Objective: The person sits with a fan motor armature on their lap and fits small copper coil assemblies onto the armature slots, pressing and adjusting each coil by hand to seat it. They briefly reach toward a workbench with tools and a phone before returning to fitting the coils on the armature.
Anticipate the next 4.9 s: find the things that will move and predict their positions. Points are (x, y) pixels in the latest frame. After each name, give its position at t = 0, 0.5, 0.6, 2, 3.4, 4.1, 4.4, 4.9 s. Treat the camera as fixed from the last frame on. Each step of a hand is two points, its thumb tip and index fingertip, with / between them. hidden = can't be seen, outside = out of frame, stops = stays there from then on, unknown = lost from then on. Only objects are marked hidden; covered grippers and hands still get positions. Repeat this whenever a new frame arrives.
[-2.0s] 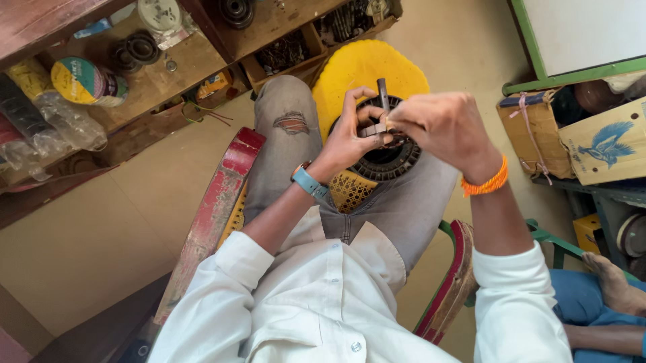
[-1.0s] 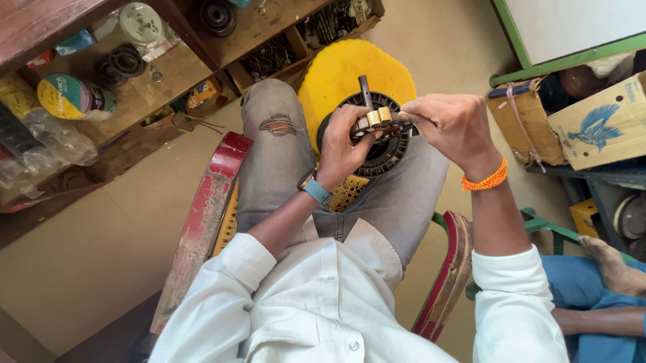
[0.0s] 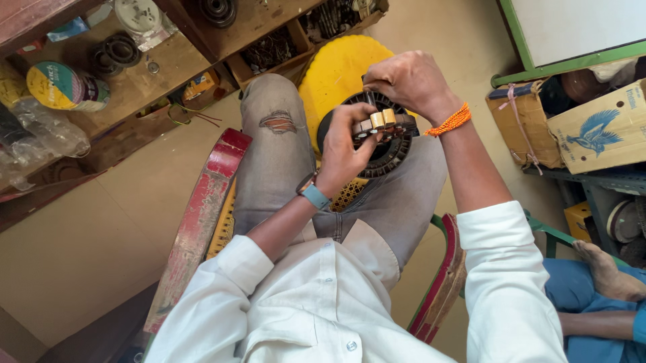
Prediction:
left hand: (379, 133)/(364, 113) (372, 136)/(352, 85) (376, 136)/(356, 85) (383, 140)/(382, 115) (380, 137)/(365, 71) (379, 130)/(360, 74) (380, 128)/(379, 85) (385, 132)/(380, 109)
right hand: (367, 86)/(373, 82) (365, 95)/(370, 90) (384, 113)/(386, 108) (388, 82)/(399, 80) (383, 86)/(391, 80) (368, 106)/(378, 105) (393, 127)/(399, 126) (424, 179)/(428, 175)

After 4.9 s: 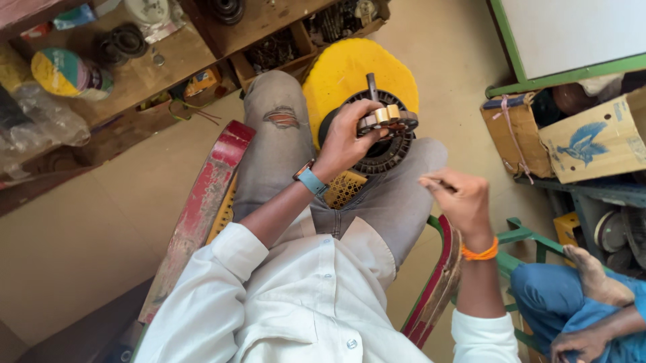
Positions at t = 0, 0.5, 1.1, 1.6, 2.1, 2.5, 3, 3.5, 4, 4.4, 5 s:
fan motor armature with steel shaft: (385, 119) (382, 118) (376, 126) (374, 134) (369, 149) (371, 153) (375, 129) (366, 126) (371, 125) (377, 124) (382, 124)
left hand: (386, 132)/(382, 110) (381, 132)/(377, 110) (373, 140)/(372, 115) (371, 145)/(371, 124) (359, 157)/(369, 140) (356, 160)/(369, 141) (372, 141)/(371, 118) (364, 139)/(363, 115) (368, 136)/(367, 112) (373, 136)/(371, 114) (377, 139)/(379, 109)
right hand: (423, 180)/(427, 176) (437, 157)/(428, 153) (406, 128)/(399, 108) (439, 125)/(433, 128) (394, 140)/(389, 134) (432, 157)/(431, 154) (482, 166)/(478, 162) (377, 161)/(389, 144) (377, 166)/(380, 155) (429, 146)/(423, 154) (384, 85)/(377, 84)

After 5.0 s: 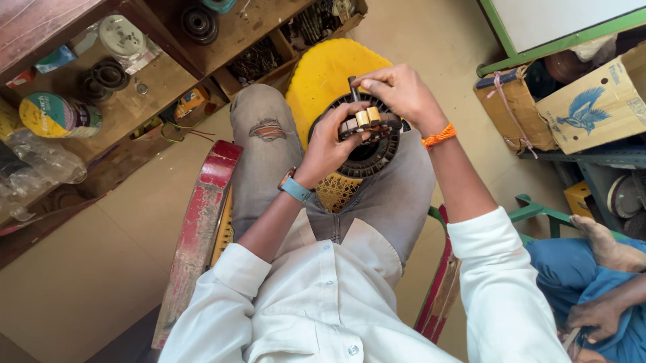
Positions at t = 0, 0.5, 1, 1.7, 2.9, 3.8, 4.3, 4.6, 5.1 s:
left hand: (366, 137)/(364, 108) (346, 116)/(344, 107) (377, 143)/(365, 110) (367, 134)/(357, 115) (363, 130)/(349, 90) (362, 123)/(348, 98) (362, 129)/(349, 100) (371, 129)/(347, 88) (373, 130)/(362, 109)
right hand: (366, 82)/(360, 82) (385, 111)/(377, 108) (392, 177)/(386, 173) (387, 94)/(382, 89) (397, 122)/(397, 118) (380, 144)/(381, 142) (389, 150)/(389, 149) (382, 158)/(381, 157) (384, 177)/(383, 174)

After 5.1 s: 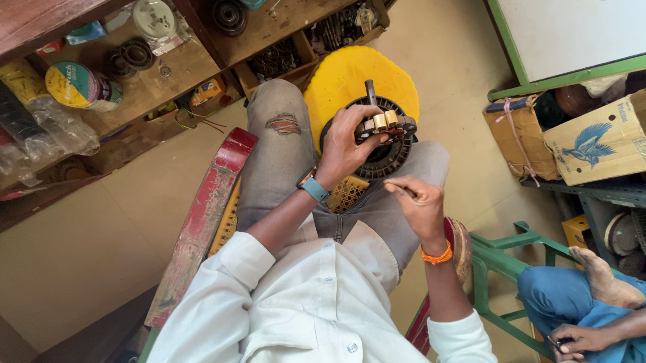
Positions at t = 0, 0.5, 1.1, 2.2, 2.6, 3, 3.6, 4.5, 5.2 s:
fan motor armature with steel shaft: (385, 124) (383, 125) (387, 127) (386, 128) (384, 124) (385, 124) (385, 127) (372, 129) (386, 122)
left hand: (385, 136)/(377, 115) (383, 136)/(376, 115) (385, 140)/(373, 127) (384, 143)/(371, 90) (381, 137)/(381, 116) (385, 136)/(378, 116) (377, 136)/(358, 104) (375, 129)/(359, 93) (386, 135)/(380, 114)
right hand: (390, 185)/(389, 181) (425, 118)/(426, 115) (380, 88)/(378, 82) (392, 166)/(390, 160) (424, 121)/(424, 115) (408, 103)/(406, 98) (378, 100)/(373, 96) (370, 107)/(366, 103) (419, 155)/(415, 150)

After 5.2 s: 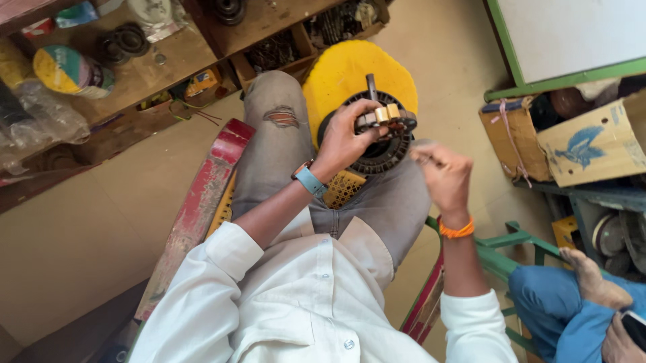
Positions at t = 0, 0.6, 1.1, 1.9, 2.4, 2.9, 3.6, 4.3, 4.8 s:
left hand: (385, 131)/(379, 109) (382, 132)/(376, 114) (385, 134)/(379, 115) (372, 123)/(361, 94) (377, 120)/(362, 83) (382, 131)/(377, 111) (386, 135)/(386, 108) (371, 136)/(358, 101) (377, 131)/(364, 93)
right hand: (417, 152)/(413, 147) (399, 93)/(400, 87) (403, 87)/(404, 86) (372, 90)/(378, 84) (387, 148)/(392, 144) (430, 134)/(432, 131) (397, 93)/(402, 88) (361, 85)/(361, 81) (397, 91)/(402, 85)

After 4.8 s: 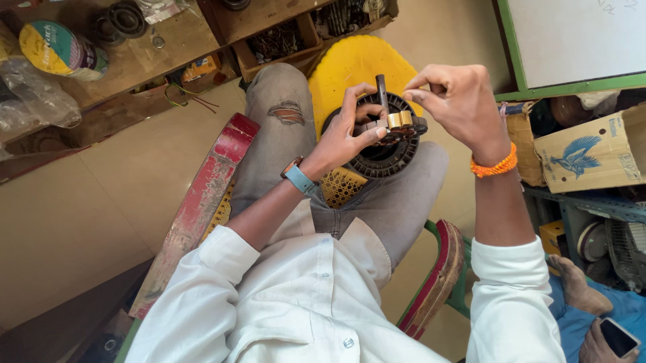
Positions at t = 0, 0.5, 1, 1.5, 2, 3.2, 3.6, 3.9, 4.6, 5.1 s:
left hand: (383, 132)/(371, 92) (382, 128)/(372, 90) (393, 136)/(376, 86) (388, 132)/(390, 110) (390, 138)/(391, 112) (383, 125)/(374, 88) (386, 124)/(375, 82) (387, 120)/(378, 79) (391, 132)/(384, 116) (394, 135)/(383, 117)
right hand: (407, 94)/(413, 88) (388, 93)/(392, 88) (394, 164)/(397, 162) (447, 125)/(449, 122) (405, 81)/(410, 81) (404, 113)/(405, 107) (400, 119)/(401, 113) (410, 147)/(412, 144) (434, 113)/(439, 109) (394, 84)/(400, 82)

